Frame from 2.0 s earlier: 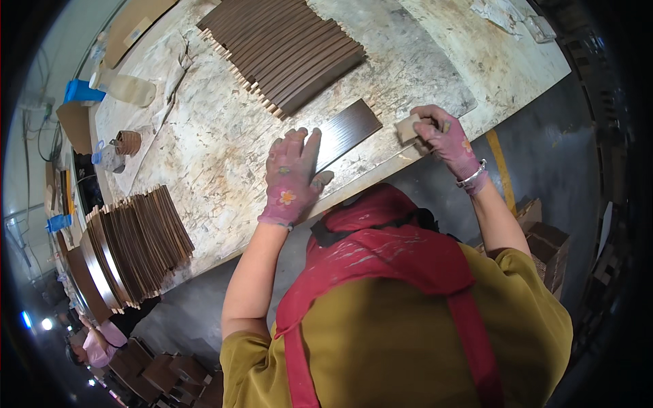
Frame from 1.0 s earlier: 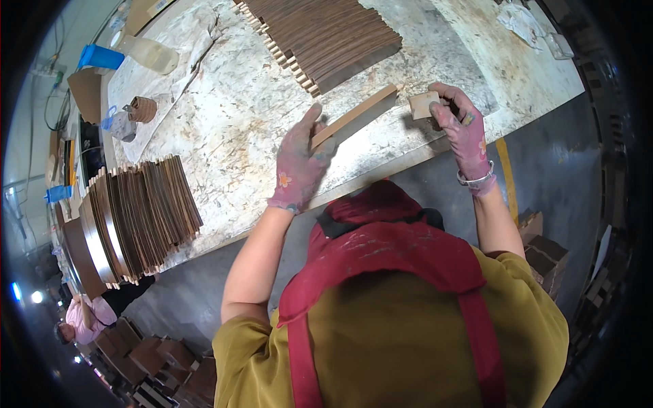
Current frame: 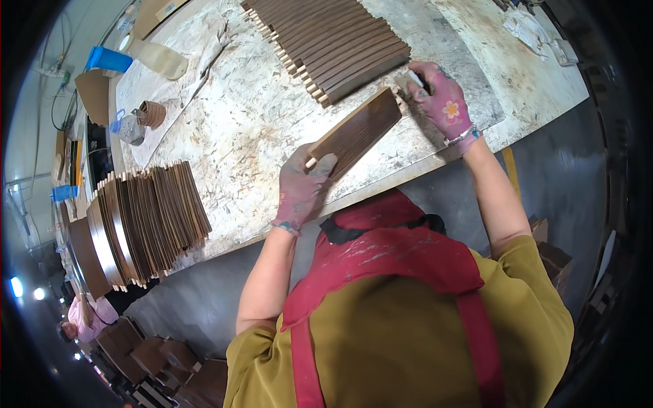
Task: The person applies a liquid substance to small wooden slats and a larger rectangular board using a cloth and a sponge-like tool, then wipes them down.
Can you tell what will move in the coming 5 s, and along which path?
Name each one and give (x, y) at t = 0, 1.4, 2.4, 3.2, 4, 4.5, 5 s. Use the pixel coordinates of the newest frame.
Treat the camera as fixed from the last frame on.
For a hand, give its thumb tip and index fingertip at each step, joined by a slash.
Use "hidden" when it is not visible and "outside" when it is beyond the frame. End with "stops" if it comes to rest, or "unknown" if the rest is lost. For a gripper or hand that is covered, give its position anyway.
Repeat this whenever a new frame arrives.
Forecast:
small tan sanding sponge: (416, 80) (292, 123) (315, 125) (407, 99) (401, 124) (342, 196) (415, 113)
dark brown wooden slat: (354, 135) (343, 149) (347, 152) (348, 140) (350, 145) (349, 150) (352, 153)
left hand: (333, 156)/(326, 146) (371, 155)/(375, 135) (350, 178)/(353, 166) (347, 165)/(325, 127) (348, 174)/(343, 135) (338, 158)/(343, 122) (339, 158)/(342, 124)
right hand: (410, 82)/(412, 70) (296, 122)/(278, 115) (317, 129)/(318, 120) (415, 94)/(411, 85) (403, 122)/(403, 112) (344, 200)/(342, 190) (417, 114)/(423, 106)

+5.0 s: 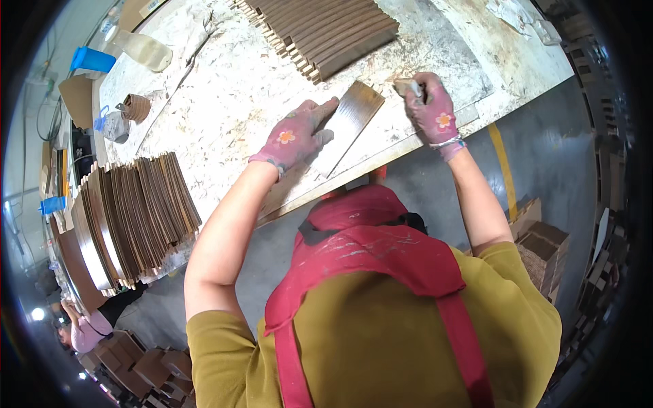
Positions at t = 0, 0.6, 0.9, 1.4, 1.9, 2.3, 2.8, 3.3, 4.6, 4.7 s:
small tan sanding sponge: (407, 88) (292, 143) (316, 109) (354, 60) (523, 31) (506, 38) (469, 56) (393, 99) (385, 96) (383, 95)
dark brown wooden slat: (347, 129) (338, 133) (341, 136) (350, 123) (359, 120) (376, 97) (352, 115) (341, 125) (348, 128) (336, 130)
stained white cloth: (511, 13) (511, 13) (511, 13) (511, 13) (511, 13) (504, 23) (498, 26) (233, 161) (312, 132) (275, 145)
left hand: (333, 135)/(333, 102) (365, 152)/(360, 131) (379, 159)/(361, 134) (362, 154)/(356, 122) (407, 128)/(404, 107) (436, 111)/(426, 95) (464, 69)/(437, 31) (245, 154)/(217, 129) (313, 178)/(311, 136) (286, 178)/(277, 142)
right hand: (410, 88)/(415, 80) (302, 143)/(288, 137) (298, 149)/(287, 149) (362, 55)/(356, 47) (529, 30)/(526, 28) (497, 17)/(493, 16) (540, 41)/(520, 31) (417, 80)/(385, 78) (396, 85)/(378, 86) (395, 85)/(377, 88)

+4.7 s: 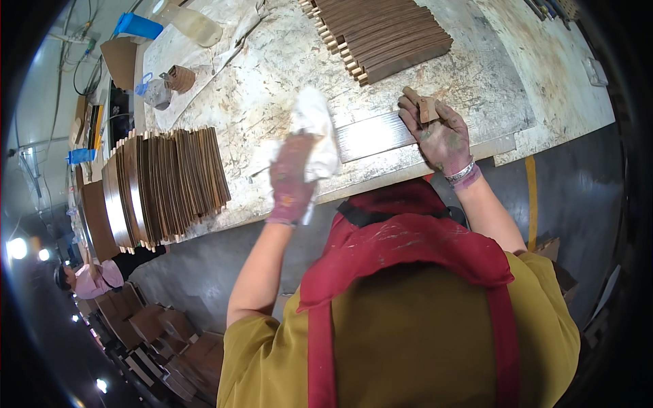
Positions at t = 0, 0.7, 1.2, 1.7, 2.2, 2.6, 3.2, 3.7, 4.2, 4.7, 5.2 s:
small tan sanding sponge: (428, 109) (346, 178) (335, 179) (331, 177) (337, 182) (323, 189) (345, 167) (365, 147) (482, 115) (476, 114) (472, 109)
dark brown wooden slat: (375, 136) (391, 131) (388, 137) (385, 141) (385, 131) (383, 133) (386, 131) (390, 129) (391, 131) (396, 156) (397, 144)
yellowish-brown wooden slat: (408, 62) (408, 62) (408, 62) (414, 54) (420, 45) (445, 70) stops
stained white cloth: (314, 138) (336, 99) (422, 111) (438, 71) (233, 14) (248, 85) (427, 150) (298, 43) (291, 70) stops
left hand: (320, 172)/(317, 136) (320, 132)/(334, 93) (406, 137)/(436, 117) (425, 85)/(434, 57) (191, 34)/(192, 25) (233, 114)/(231, 75) (425, 144)/(436, 130) (288, 54)/(278, 22) (372, 150)/(377, 114) (380, 177)/(394, 149) (390, 159)/(394, 124)
right hand: (440, 102)/(422, 101) (343, 186)/(343, 175) (338, 190)/(328, 177) (331, 181)/(331, 171) (334, 183)/(329, 173) (323, 193)/(321, 180) (320, 192)/(310, 178) (366, 140)/(352, 133) (495, 115)/(479, 102) (488, 113)/(476, 101) (489, 111)/(477, 102)

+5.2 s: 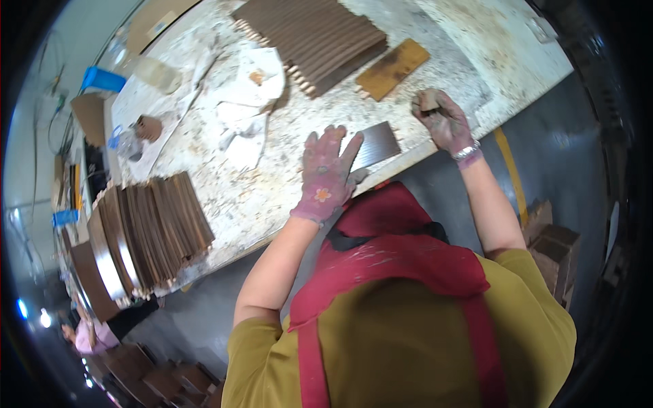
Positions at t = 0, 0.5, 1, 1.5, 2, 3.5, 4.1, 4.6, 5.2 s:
small tan sanding sponge: (428, 100) (387, 138) (375, 137) (309, 203) (305, 193) (447, 62) (420, 80) (415, 87) (327, 108)
dark brown wooden slat: (362, 149) (345, 156) (348, 162) (349, 157) (349, 154) (209, 197) stops
yellowish-brown wooden slat: (393, 69) (393, 69) (393, 69) (393, 69) (393, 69) (393, 69) (381, 110) (381, 112) (382, 116)
stained white cloth: (251, 102) (264, 103) (330, 162) (380, 148) (358, 78) (251, 79) stops
left hand: (360, 166)/(356, 131) (269, 129)/(257, 118) (321, 166)/(317, 143) (384, 153)/(389, 133) (358, 79)/(370, 59) (359, 126)/(348, 103) (385, 131)/(379, 97) (382, 129)/(381, 99) (394, 163)/(390, 138)
right hand: (445, 97)/(432, 92) (401, 124)/(376, 123) (386, 124)/(368, 126) (312, 213)/(309, 208) (304, 197)/(310, 195) (456, 58)/(443, 56) (426, 69)/(422, 71) (416, 83)/(420, 82) (328, 112)/(327, 101)

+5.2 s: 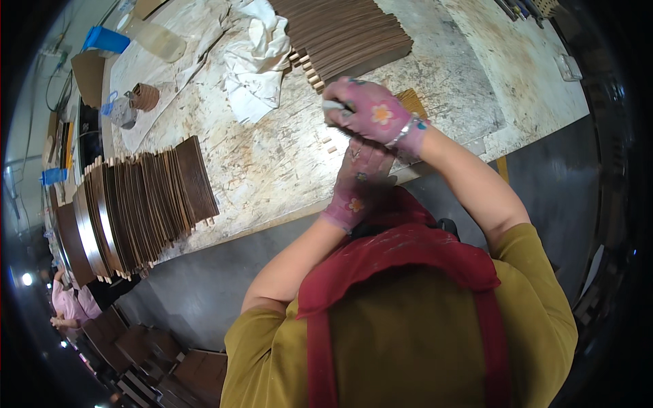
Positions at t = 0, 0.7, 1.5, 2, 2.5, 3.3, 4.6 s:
small tan sanding sponge: (333, 108) (442, 78) (338, 130) (357, 160) (413, 101) (397, 102) hidden
yellowish-brown wooden slat: (388, 122) (380, 123) (383, 118) (380, 120) (373, 128) (374, 125) hidden
stained white cloth: (255, 59) (255, 59) (255, 59) (255, 59) (255, 59) (321, 129) (387, 109)
left hand: (391, 173)/(393, 148) (360, 132)/(361, 112) (347, 108)/(348, 105) (353, 117)/(346, 111) (303, 137)/(297, 124) (340, 128)/(326, 109) (410, 97)/(404, 79)
right hand: (333, 113)/(334, 100) (432, 80)/(433, 72) (336, 132)/(340, 115) (362, 167)/(366, 159) (422, 99)/(409, 91) (412, 95)/(392, 90) (332, 183)/(327, 175)

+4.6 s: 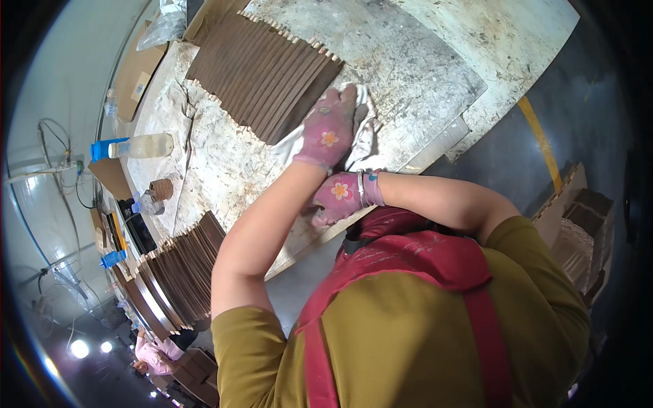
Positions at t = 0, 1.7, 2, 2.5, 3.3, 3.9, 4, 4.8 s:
small tan sanding sponge: hidden (383, 104) (363, 110) (384, 137) (362, 167) (310, 156) (294, 193) (271, 167)
dark brown wooden slat: (308, 102) (326, 142) (338, 155) (336, 159) (337, 163) (333, 176) (327, 174) (328, 175)
stained white cloth: (347, 131) (401, 63) stops
left hand: (362, 109)/(351, 92) (316, 162)/(299, 139) (337, 187)/(321, 152) (339, 182)/(323, 150) (331, 166)/(326, 136) (365, 160)/(365, 143) (369, 164)/(365, 148) (374, 168)/(353, 145)
right hand: (316, 222)/(317, 213) (386, 96)/(382, 95) (363, 102)/(367, 93) (384, 134)/(390, 121) (363, 167)/(363, 158) (312, 156)/(302, 138) (297, 191)/(281, 179) (274, 162)/(262, 156)

